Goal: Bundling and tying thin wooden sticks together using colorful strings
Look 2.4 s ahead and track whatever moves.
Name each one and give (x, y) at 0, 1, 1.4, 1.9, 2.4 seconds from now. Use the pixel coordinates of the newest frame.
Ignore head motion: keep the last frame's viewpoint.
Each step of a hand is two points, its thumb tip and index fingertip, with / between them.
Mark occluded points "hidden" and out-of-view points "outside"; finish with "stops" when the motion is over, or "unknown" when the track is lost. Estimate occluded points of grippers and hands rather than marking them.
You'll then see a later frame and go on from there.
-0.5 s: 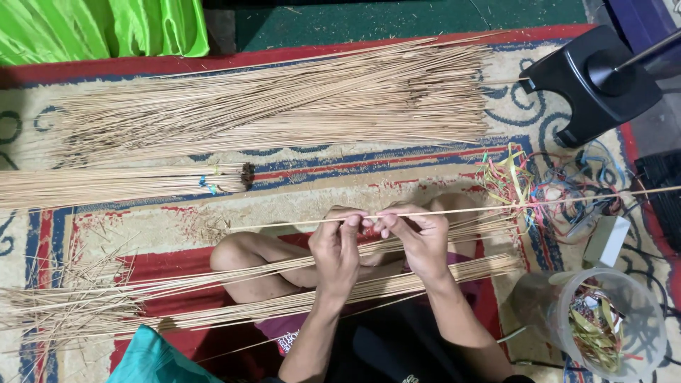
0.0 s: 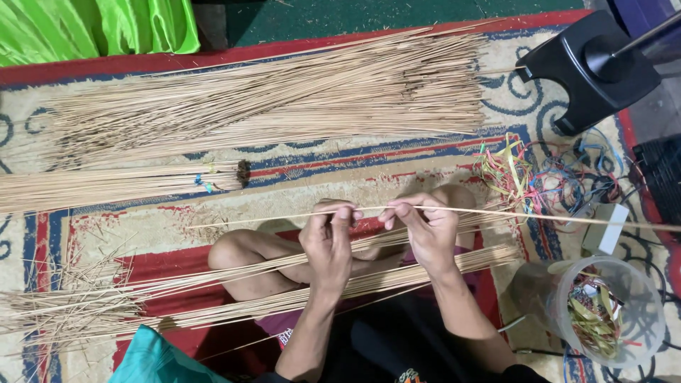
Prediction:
long thin wooden stick: (442, 209) (415, 205) (398, 205) (376, 211) (377, 213)
left hand: (343, 206)/(355, 208) (335, 208)/(349, 216) (328, 210)/(343, 211) (325, 207)/(343, 213) (348, 210)/(361, 216)
right hand: (398, 205)/(388, 202) (397, 207)/(387, 207) (412, 199)/(396, 201) (396, 203)/(391, 213) (399, 206)/(397, 218)

